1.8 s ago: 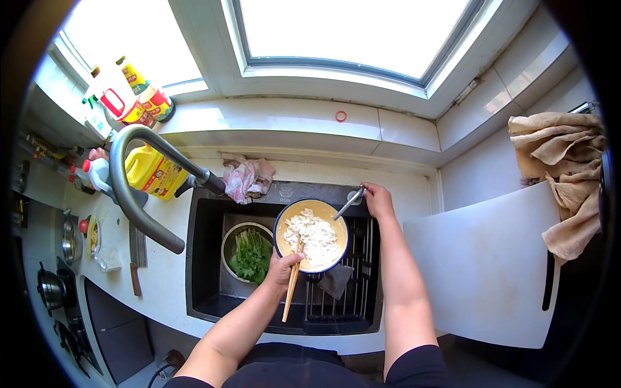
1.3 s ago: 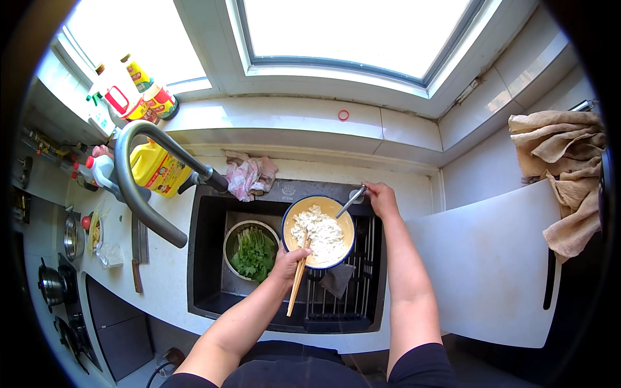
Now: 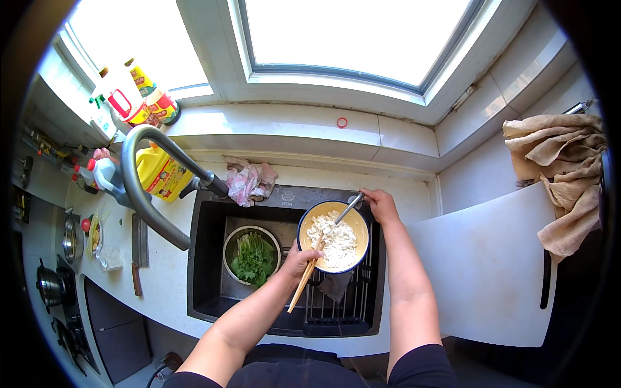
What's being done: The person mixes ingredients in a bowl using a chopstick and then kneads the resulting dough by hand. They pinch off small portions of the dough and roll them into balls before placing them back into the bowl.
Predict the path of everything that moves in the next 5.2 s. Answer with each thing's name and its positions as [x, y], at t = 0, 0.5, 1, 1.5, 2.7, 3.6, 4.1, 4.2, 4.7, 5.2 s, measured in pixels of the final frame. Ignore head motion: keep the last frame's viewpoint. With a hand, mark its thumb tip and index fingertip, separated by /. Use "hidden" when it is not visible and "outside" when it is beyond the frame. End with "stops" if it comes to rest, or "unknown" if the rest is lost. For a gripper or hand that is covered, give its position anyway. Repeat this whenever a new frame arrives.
yellow enamel bowl with blue rim: [333, 237] [317, 243] [282, 256] [231, 285] [231, 289] [230, 290] [239, 313] [235, 309] [247, 310] [228, 299]
pair of wooden chopsticks: [306, 275] [293, 281] [269, 303] [266, 308] [238, 345] [254, 353] [291, 306] [289, 312] [248, 343] [283, 321]
white flour dough: [333, 241] [333, 241] [333, 241] [214, 303] [196, 316] [204, 319] [239, 311] [234, 310] [217, 337] [227, 304]
left hand: [320, 254]/[315, 233] [305, 260]/[302, 240] [273, 281]/[267, 258] [196, 282]/[220, 272] [196, 284]/[222, 276] [196, 284]/[220, 278] [198, 299]/[227, 291] [195, 295]/[224, 290] [214, 296]/[237, 292] [190, 292]/[217, 281]
right hand: [365, 198]/[361, 189] [365, 194]/[365, 188] [263, 334]/[251, 325] [260, 309]/[260, 303] [237, 345]/[236, 343] [248, 348]/[246, 346] [290, 299]/[291, 297] [288, 309]/[288, 304] [238, 341]/[239, 340] [280, 319]/[279, 315]

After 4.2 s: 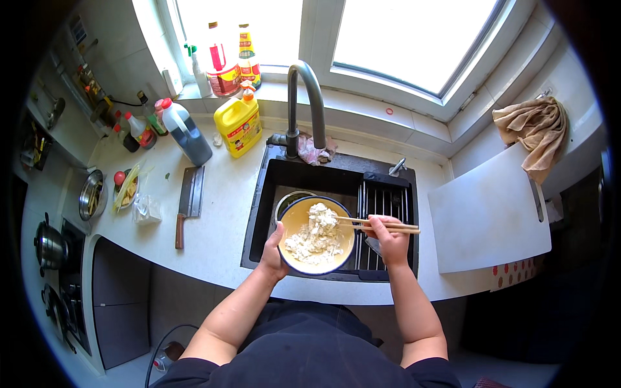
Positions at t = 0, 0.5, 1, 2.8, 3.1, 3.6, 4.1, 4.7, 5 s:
yellow enamel bowl with blue rim: [316, 235] [325, 238] [309, 228] [331, 249] [323, 241] [331, 247] [322, 236] [325, 238] [317, 239]
pair of wooden chopsticks: [373, 224] [346, 249] [368, 233] [369, 213] [380, 215] [351, 235] [381, 237] [386, 235] [375, 229]
white flour dough: [316, 236] [318, 243] [315, 226] [325, 246] [325, 237] [320, 255] [326, 241] [328, 240] [320, 241]
left hand: [280, 221]/[304, 220] [299, 222]/[314, 225] [274, 218]/[296, 214] [306, 230]/[319, 231] [292, 224]/[312, 225] [304, 227]/[318, 229] [289, 224]/[307, 221] [292, 223]/[314, 224] [285, 225]/[307, 227]
right hand: [373, 219]/[371, 218] [334, 250]/[334, 250] [367, 230]/[364, 229] [387, 191]/[371, 212] [404, 195]/[385, 213] [350, 213]/[346, 239] [413, 220]/[394, 233] [419, 217]/[397, 232] [391, 213]/[377, 217]

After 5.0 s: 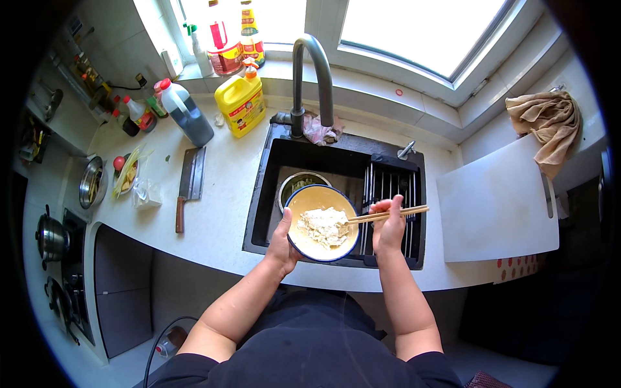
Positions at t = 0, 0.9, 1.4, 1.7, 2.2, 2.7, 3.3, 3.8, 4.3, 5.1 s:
yellow enamel bowl with blue rim: [321, 223] [330, 223] [331, 225] [320, 223] [325, 221] [326, 225] [299, 205] hidden hidden [321, 216]
left hand: [288, 208]/[311, 211] [297, 210]/[318, 209] [298, 213]/[316, 212] [287, 211]/[306, 209] [288, 211]/[308, 207] [290, 215]/[310, 211] [262, 200]/[283, 193] unknown
right hand: [399, 198]/[384, 202] [320, 242]/[320, 238] [313, 243]/[309, 242] [331, 232]/[321, 238] [314, 243]/[307, 237] [313, 250]/[303, 248] [345, 245]/[342, 244] [353, 242]/[351, 242] [348, 241]/[351, 244] [380, 202]/[375, 231]

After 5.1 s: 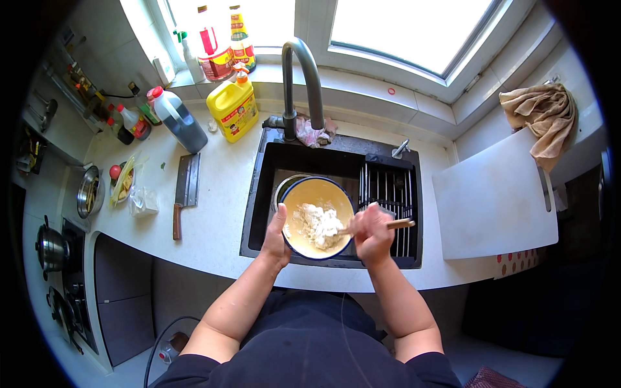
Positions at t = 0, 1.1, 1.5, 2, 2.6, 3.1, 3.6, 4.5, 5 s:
yellow enamel bowl with blue rim: [316, 218] [336, 248] [320, 224] [331, 237] [318, 220] [331, 236] [313, 220] [256, 231] [229, 232]
pair of wooden chopsticks: [375, 227] [345, 201] [387, 202] [369, 206] [373, 243] [362, 194] [323, 265] [230, 283] [272, 205]
white flour dough: [321, 225] [322, 247] [325, 219] [322, 238] [323, 235] [316, 229] [298, 237] [222, 252] [225, 226]
left hand: [282, 205]/[304, 204] [307, 222]/[322, 224] [276, 207]/[306, 205] [303, 220]/[318, 216] [282, 206]/[305, 203] [298, 217]/[315, 216] [277, 208]/[300, 207] [225, 229]/[238, 221] [189, 234]/[215, 222]
right hand: [375, 203]/[370, 232] [339, 173]/[346, 206] [407, 179]/[395, 207] [378, 178]/[372, 210] [364, 228]/[361, 248] [373, 169]/[364, 197] [314, 258]/[325, 267] [234, 270]/[250, 278] [310, 177]/[299, 205]

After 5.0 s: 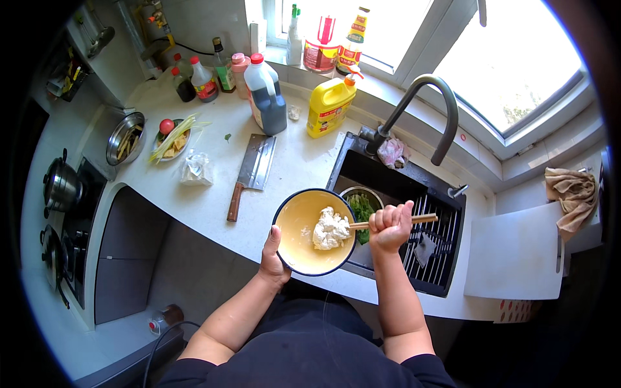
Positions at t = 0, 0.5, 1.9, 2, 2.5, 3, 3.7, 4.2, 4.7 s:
yellow enamel bowl with blue rim: [314, 232] [316, 233] [284, 233] [285, 232] [284, 209] [273, 211] stops
pair of wooden chopsticks: [390, 222] [354, 233] [339, 183] [346, 187] [309, 262] [343, 231] [298, 235] [304, 245] [305, 246]
white flour dough: [330, 229] [310, 242] [285, 214] [289, 213] [280, 222] stops
left hand: [272, 225]/[296, 217] [282, 226]/[294, 220] [257, 207]/[285, 215] [255, 204]/[285, 212] [259, 194]/[276, 194] [242, 195]/[268, 196] [255, 216]/[264, 217] [235, 216]/[228, 211] [291, 232]/[297, 242]
right hand: [414, 203]/[396, 225] [356, 213]/[351, 239] [357, 159]/[343, 188] [371, 162]/[355, 190] [301, 243]/[303, 262] [361, 213]/[345, 235] [290, 238]/[295, 223] [334, 239]/[330, 236] [310, 234]/[308, 239]

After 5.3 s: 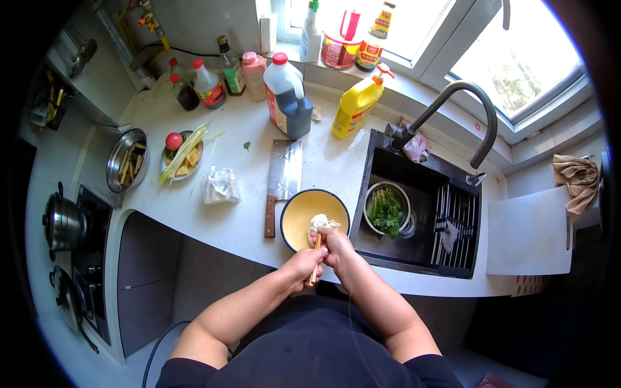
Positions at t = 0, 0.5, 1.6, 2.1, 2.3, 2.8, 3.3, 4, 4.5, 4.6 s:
pair of wooden chopsticks: [315, 257] [308, 261] [293, 255] [281, 224] [285, 215] [287, 213] [291, 211] [291, 213] [295, 213] [301, 215]
white flour dough: [322, 228] [318, 226] [317, 228] [311, 227] [313, 221] [313, 234] [314, 229] [311, 237] [313, 235] [313, 223]
left hand: [325, 248]/[322, 261] [317, 258]/[311, 270] [300, 257]/[291, 270] [290, 235]/[284, 233] [289, 235]/[286, 236] [288, 235]/[286, 235] [289, 233]/[287, 233] [290, 234]/[288, 234] [294, 234]/[291, 234] [297, 236]/[294, 235]
right hand: [319, 227]/[315, 230] [312, 221]/[309, 224] [322, 232]/[330, 218] [314, 231]/[311, 226] [315, 218]/[314, 212] [318, 239]/[316, 223] [316, 232]/[314, 223] [316, 240]/[316, 236] [328, 236]/[328, 230] [321, 230]/[320, 220]

